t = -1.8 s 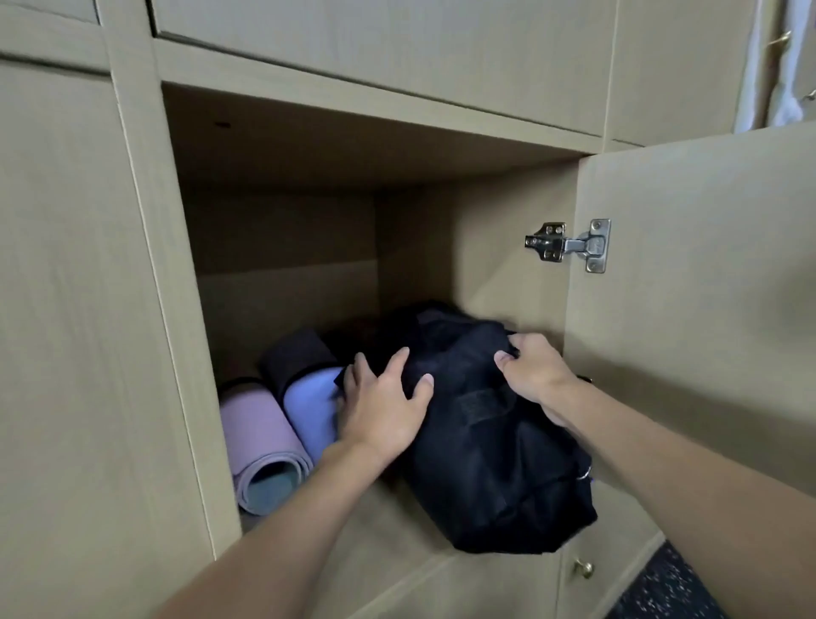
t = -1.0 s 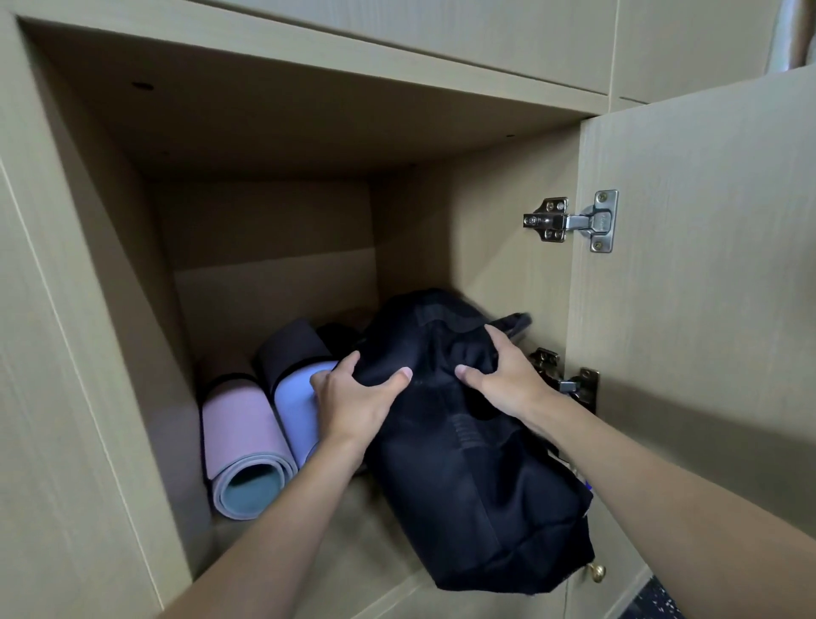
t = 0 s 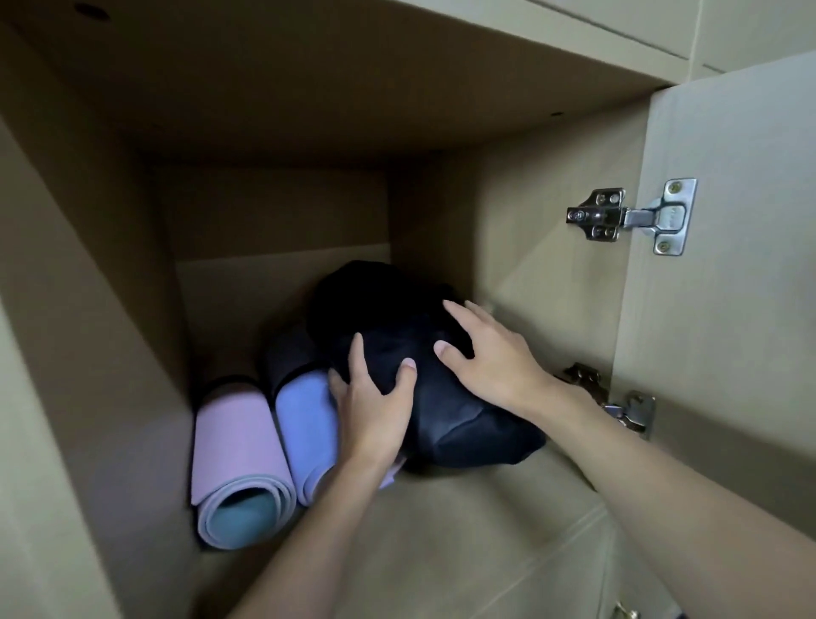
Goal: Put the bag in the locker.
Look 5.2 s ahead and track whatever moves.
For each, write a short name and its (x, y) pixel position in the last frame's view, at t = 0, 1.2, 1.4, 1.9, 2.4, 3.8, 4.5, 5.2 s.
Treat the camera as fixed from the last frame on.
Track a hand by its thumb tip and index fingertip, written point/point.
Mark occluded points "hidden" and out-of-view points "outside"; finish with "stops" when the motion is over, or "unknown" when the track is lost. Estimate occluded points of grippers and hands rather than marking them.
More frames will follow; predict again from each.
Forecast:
plain black duffel bag: (414, 364) (420, 351) (410, 345) (396, 336) (399, 339) hidden hidden hidden
left hand: (408, 357)/(358, 331) (413, 331)/(371, 316) (426, 356)/(394, 315) (411, 361)/(386, 326) (424, 413)/(400, 369) unknown
right hand: (438, 339)/(446, 296) (431, 405)/(461, 327) (424, 361)/(457, 303) (411, 371)/(435, 309) (444, 433)/(467, 349) unknown

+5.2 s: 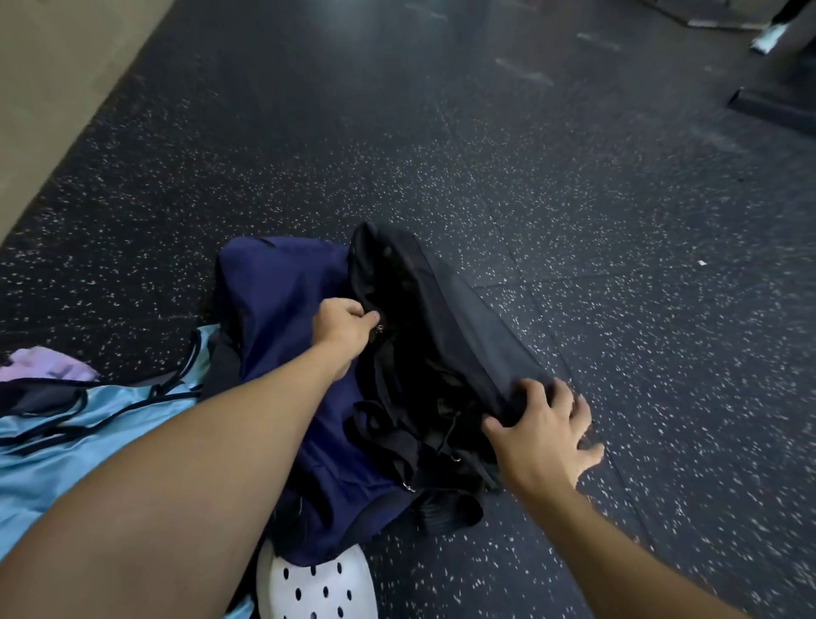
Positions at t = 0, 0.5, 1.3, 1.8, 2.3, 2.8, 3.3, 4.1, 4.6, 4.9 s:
black bag with grey lettering and strap: (446, 357) (351, 186) outside outside outside (41, 517) (48, 518) (83, 510) (66, 520) (83, 514)
left hand: (372, 313)/(368, 322) (120, 104)/(120, 112) outside outside (15, 541)/(48, 413) (109, 512)/(145, 392) (116, 531)/(162, 407) (104, 592)/(145, 463) (103, 547)/(148, 447) (94, 614)/(153, 457)
right hand: (489, 418)/(517, 386) (545, 272)/(549, 257) (144, 427)/(181, 342) (155, 410)/(136, 381) outside/(179, 458) (236, 478)/(213, 452) (228, 438)/(193, 396) (253, 480)/(220, 428) outside/(123, 498) (192, 616)/(181, 490)

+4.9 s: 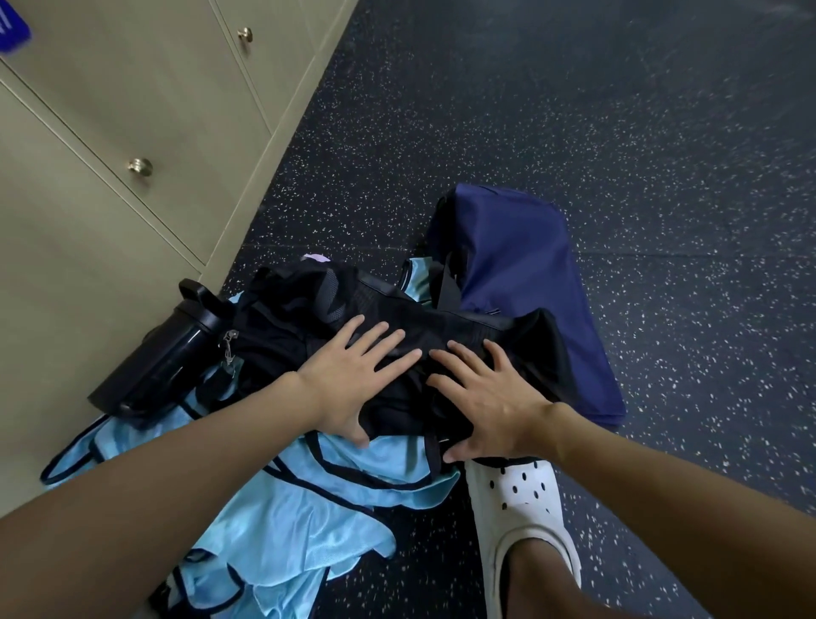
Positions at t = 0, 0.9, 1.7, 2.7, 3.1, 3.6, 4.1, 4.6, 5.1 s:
left hand: (374, 435)/(418, 340) (367, 338)/(381, 328) unknown
right hand: (442, 455)/(429, 370) (458, 369)/(449, 324) unknown

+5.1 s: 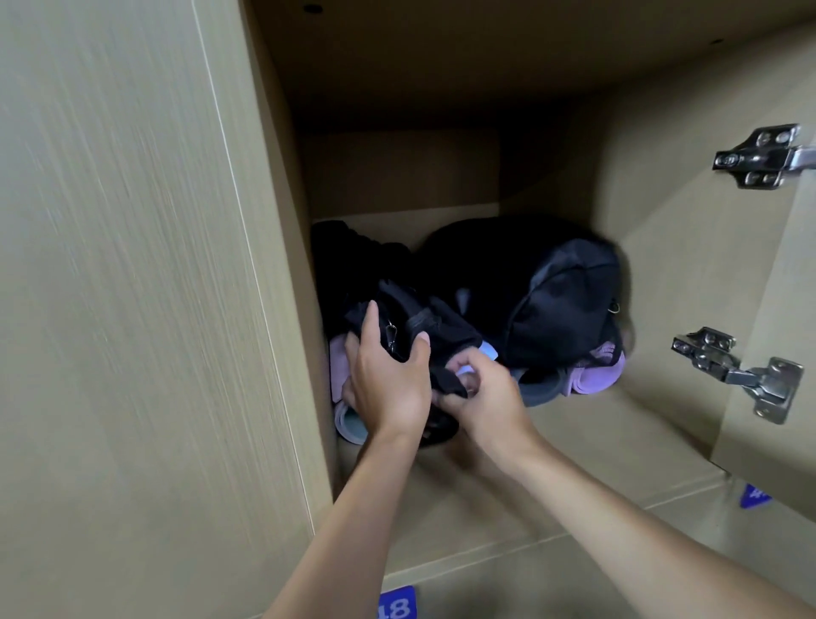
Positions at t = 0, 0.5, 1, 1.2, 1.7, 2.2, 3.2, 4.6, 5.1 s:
left hand: (422, 329)/(371, 296) (411, 315)/(380, 281) (405, 349)/(373, 314) (410, 351)/(372, 317) (401, 336)/(376, 319) (396, 347)/(374, 329) (404, 351)/(379, 330) unknown
right hand: (430, 397)/(445, 382) (424, 366)/(418, 347) (418, 385)/(438, 325) (411, 400)/(424, 340) (408, 392)/(421, 327) (404, 403)/(423, 355) (411, 386)/(433, 334) unknown

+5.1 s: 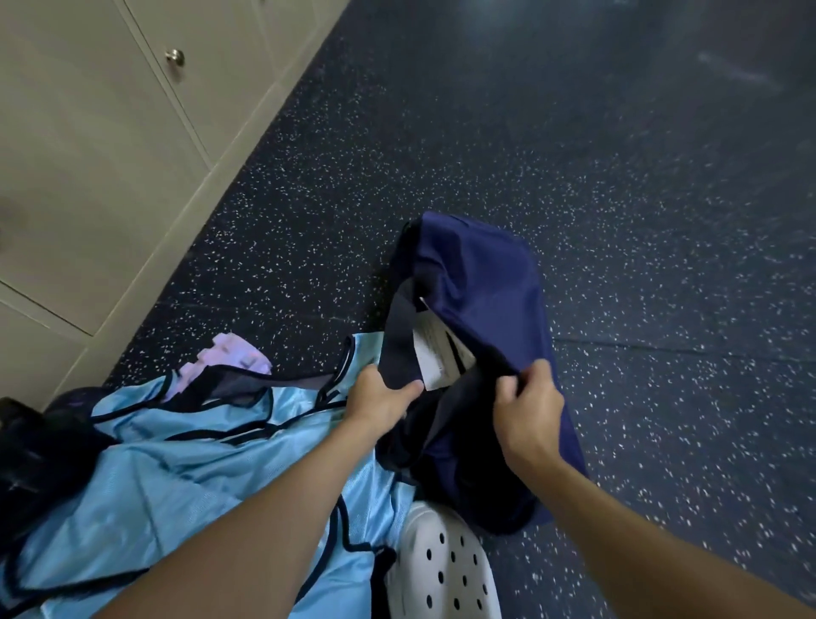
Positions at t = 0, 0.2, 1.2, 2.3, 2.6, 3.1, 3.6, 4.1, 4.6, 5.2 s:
navy blue duffel bag: (478, 364) (493, 369) outside outside outside outside outside outside hidden hidden
left hand: (422, 385)/(402, 380) (461, 377)/(427, 378) outside outside outside outside/(1, 584) outside/(35, 564) outside unknown
right hand: (518, 376)/(521, 388) (541, 388)/(544, 398) (8, 398)/outside (97, 599)/outside (90, 609)/outside outside/(47, 609) outside/(104, 577) outside unknown

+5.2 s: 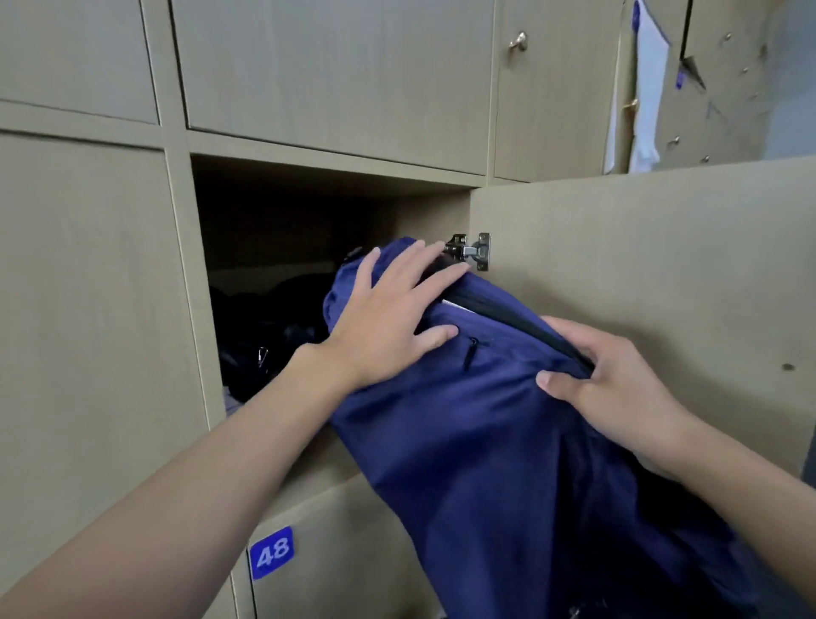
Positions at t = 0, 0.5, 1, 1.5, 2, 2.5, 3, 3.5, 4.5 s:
navy blue duffel bag: (497, 434) (460, 387) (428, 360) (356, 355) (332, 337) (335, 352) (329, 344) (331, 335) (321, 331)
left hand: (454, 328)/(462, 262) (355, 364)/(324, 359) (372, 302)/(302, 264) (332, 298)/(273, 274) (304, 285)/(256, 264) (313, 339)/(266, 311) (308, 359)/(306, 369) (317, 339)/(284, 294) (290, 315)/(284, 299)
right hand: (544, 376)/(513, 329) (484, 313)/(461, 268) (447, 298)/(430, 257) (344, 290)/(335, 257) (308, 282)/(300, 258) (319, 318)/(331, 283) (338, 307)/(333, 288) (340, 300)/(336, 274) (321, 347)/(323, 304)

